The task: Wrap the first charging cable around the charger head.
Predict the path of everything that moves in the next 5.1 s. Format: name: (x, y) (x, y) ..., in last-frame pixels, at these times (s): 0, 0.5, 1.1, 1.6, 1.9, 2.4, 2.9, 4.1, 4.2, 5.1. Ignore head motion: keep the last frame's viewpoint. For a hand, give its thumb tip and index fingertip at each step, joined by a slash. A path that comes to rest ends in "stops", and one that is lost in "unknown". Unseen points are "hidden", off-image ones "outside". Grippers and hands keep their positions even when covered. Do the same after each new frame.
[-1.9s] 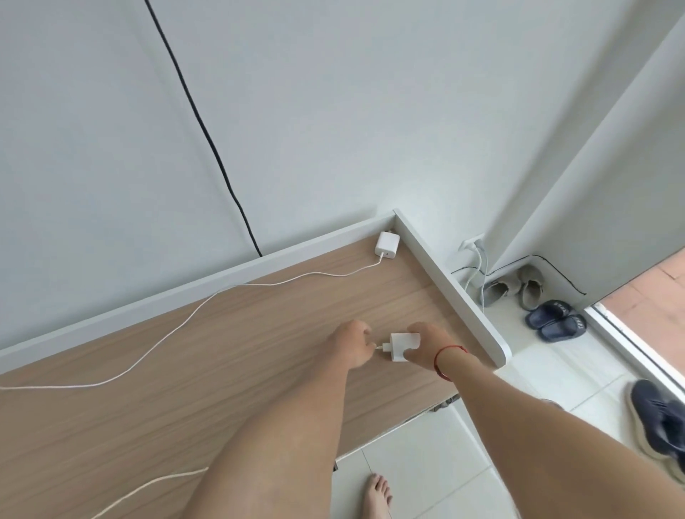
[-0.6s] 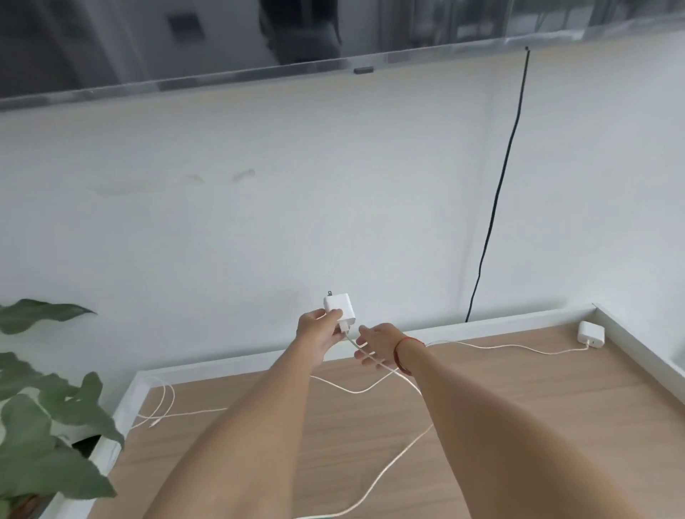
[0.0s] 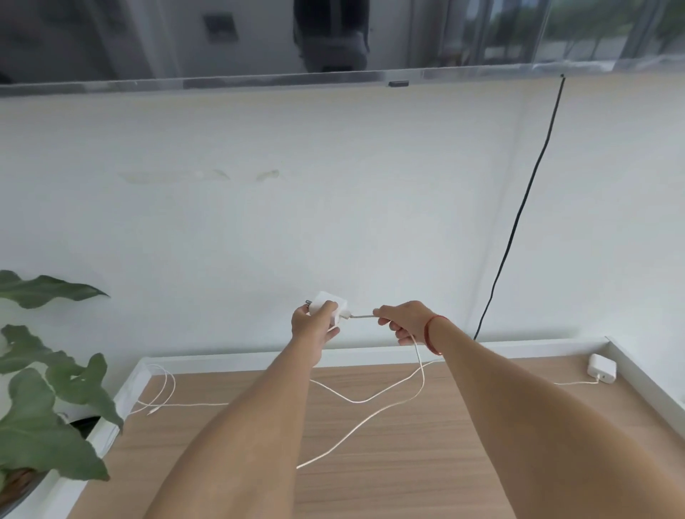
white charger with cable: (329, 307) (350, 314) (401, 349) (392, 327) (389, 325) (405, 335) (396, 315) (393, 313) (391, 319) (384, 296)
left hand: (334, 307)/(327, 306) (358, 308)/(343, 305) (405, 352)/(391, 328) (390, 319)/(374, 303) (390, 317)/(391, 316) (402, 340)/(409, 333) (397, 321)/(400, 313) (389, 319)/(391, 310) (384, 320)/(388, 312) (381, 290)/(382, 290)
right hand: (375, 315)/(379, 327) (406, 291)/(408, 303) (395, 292)/(398, 303) (410, 311)/(409, 327) (396, 301)/(403, 326) (391, 305)/(406, 326) (402, 295)/(405, 303) (389, 337)/(390, 346) (395, 331)/(392, 343) (396, 298)/(399, 306)

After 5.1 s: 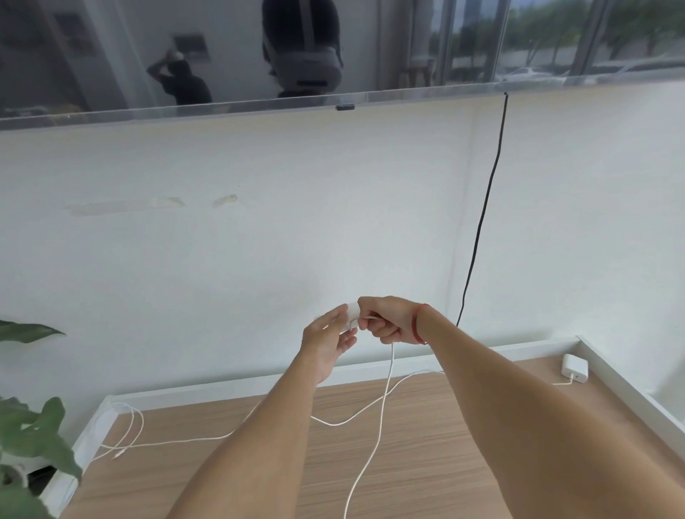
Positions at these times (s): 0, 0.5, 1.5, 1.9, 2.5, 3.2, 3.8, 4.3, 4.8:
white charger with cable: (351, 316) (353, 310) (380, 319) (368, 288) (347, 316) (361, 355) (348, 361) (344, 363) (338, 337)
left hand: (349, 310)/(350, 309) (343, 305)/(347, 304) (379, 311)/(380, 310) (362, 281)/(368, 283) (344, 303)/(350, 309) (358, 348)/(364, 355) (341, 349)/(350, 360) (347, 355)/(346, 357) (333, 332)/(339, 332)
right hand: (362, 318)/(365, 327) (376, 331)/(384, 335) (375, 273)/(372, 287) (373, 280)/(377, 289) (346, 330)/(345, 348) (359, 366)/(354, 379) (337, 339)/(350, 360) (338, 330)/(338, 345) (350, 332)/(352, 348)

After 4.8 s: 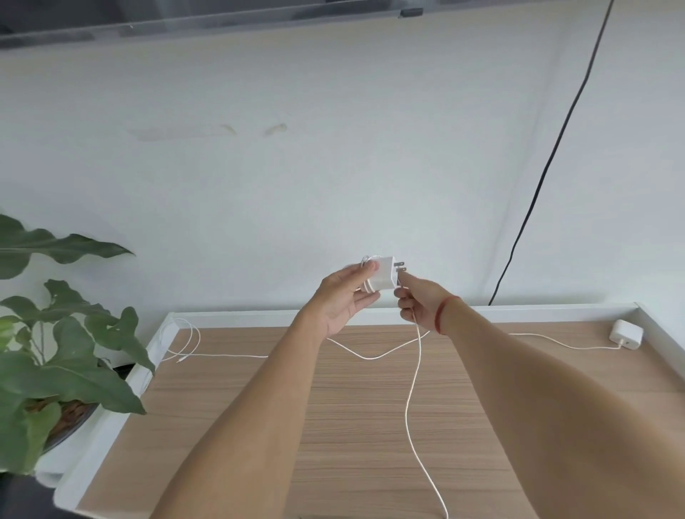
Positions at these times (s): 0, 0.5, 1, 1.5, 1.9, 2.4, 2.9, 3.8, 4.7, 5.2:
white charger with cable: (380, 273) (369, 277) (360, 285) (374, 283) (371, 266) (383, 265) (354, 276) (373, 296) (375, 269) (359, 292)
left hand: (376, 267)/(381, 268) (370, 270)/(369, 272) (355, 267)/(368, 281) (379, 279)/(377, 282) (369, 260)/(373, 263) (380, 260)/(384, 265) (365, 270)/(364, 272) (376, 289)/(372, 291) (378, 261)/(376, 263) (364, 286)/(361, 289)
right hand: (391, 270)/(392, 285) (374, 304)/(378, 322) (372, 276)/(380, 289) (355, 241)/(361, 258) (373, 240)/(386, 259) (390, 285)/(385, 284) (373, 274)/(372, 300) (370, 248)/(370, 264) (378, 289)/(371, 298) (371, 316)/(383, 319)

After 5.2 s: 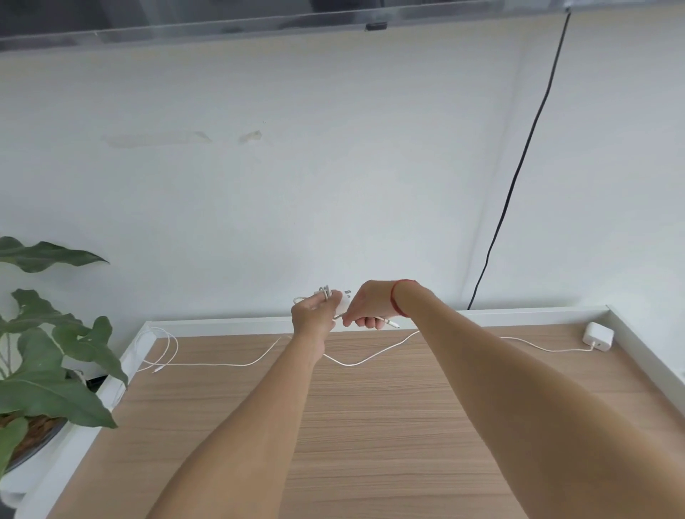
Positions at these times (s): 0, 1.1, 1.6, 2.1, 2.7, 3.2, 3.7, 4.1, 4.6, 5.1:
white charger with cable: (334, 299) (335, 296) (346, 295) (353, 278) (351, 283) (360, 324) (379, 365) (365, 350) (363, 358) (375, 363)
left hand: (340, 292)/(337, 295) (339, 285)/(331, 293) (347, 282)/(349, 289) (346, 261)/(336, 257) (344, 266)/(347, 266) (354, 309)/(359, 313) (367, 351)/(384, 366) (356, 325)/(384, 340) (358, 333)/(375, 354) (373, 356)/(379, 365)
right hand: (345, 322)/(357, 325) (332, 274)/(339, 273) (344, 276)/(352, 278) (358, 259)/(364, 262) (354, 260)/(359, 264) (361, 308)/(365, 311) (381, 349)/(384, 350) (364, 331)/(366, 333) (360, 339)/(362, 342) (372, 352)/(373, 348)

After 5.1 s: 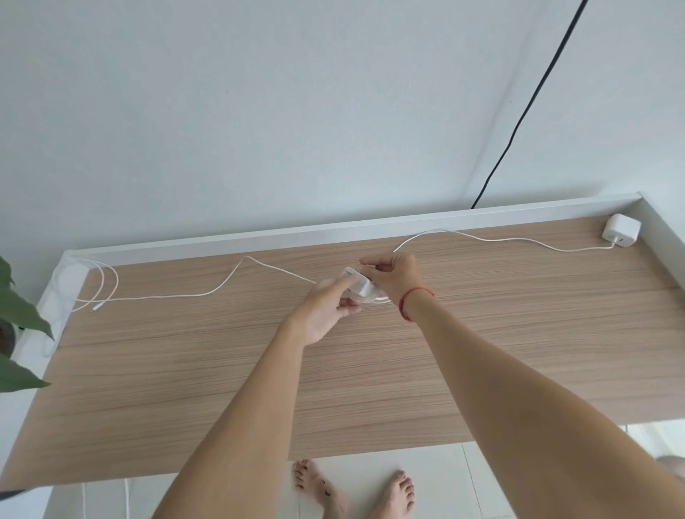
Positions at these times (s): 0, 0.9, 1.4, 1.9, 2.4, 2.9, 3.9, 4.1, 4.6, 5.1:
white charger with cable: (361, 285) (362, 309) (367, 311) (366, 310) (367, 310) (368, 309) (366, 308) (364, 308) (369, 310) (372, 314)
left hand: (359, 278)/(366, 287) (371, 321)/(367, 309) (360, 321)/(365, 319) (359, 311)/(362, 311) (360, 315)/(362, 310) (361, 312)/(361, 307) (357, 308)/(353, 307) (357, 310)/(351, 308) (368, 310)/(360, 306) (369, 307)/(374, 299)
right hand: (357, 272)/(358, 266) (359, 315)/(357, 308) (363, 329)/(375, 318) (368, 322)/(369, 312) (366, 318)/(371, 313) (365, 311)/(375, 306) (373, 313)/(375, 306) (370, 314)/(373, 308) (379, 322)/(375, 308) (404, 313)/(397, 303)

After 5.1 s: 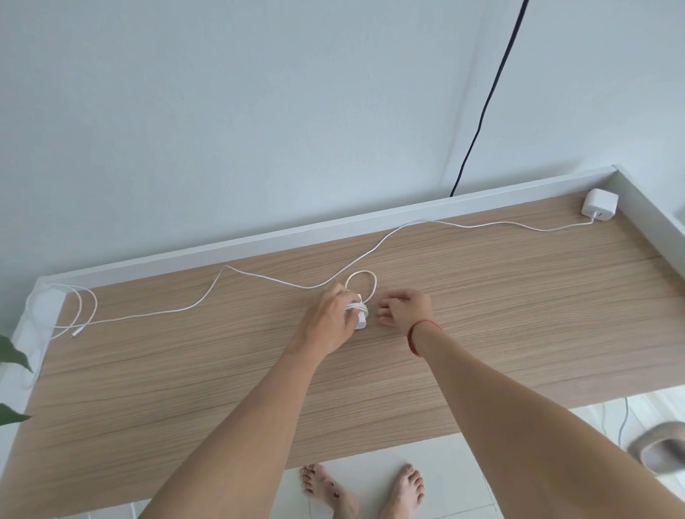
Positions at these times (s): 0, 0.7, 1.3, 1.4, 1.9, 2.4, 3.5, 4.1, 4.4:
white charger with cable: (358, 312) (352, 311) (348, 310) (347, 310) (348, 307) (346, 307) (345, 300) stops
left hand: (353, 306)/(358, 297) (338, 312)/(346, 306) (356, 327)/(348, 310) (357, 327)/(347, 309) (357, 328)/(343, 312) (358, 327)/(342, 311) stops
right hand: (391, 308)/(382, 298) (376, 289)/(372, 295) (363, 303)/(353, 308) (362, 300)/(353, 308) (362, 294)/(360, 299) (373, 303)/(352, 305) (343, 313)/(359, 311) (343, 310)/(351, 313) (340, 312)/(361, 295)

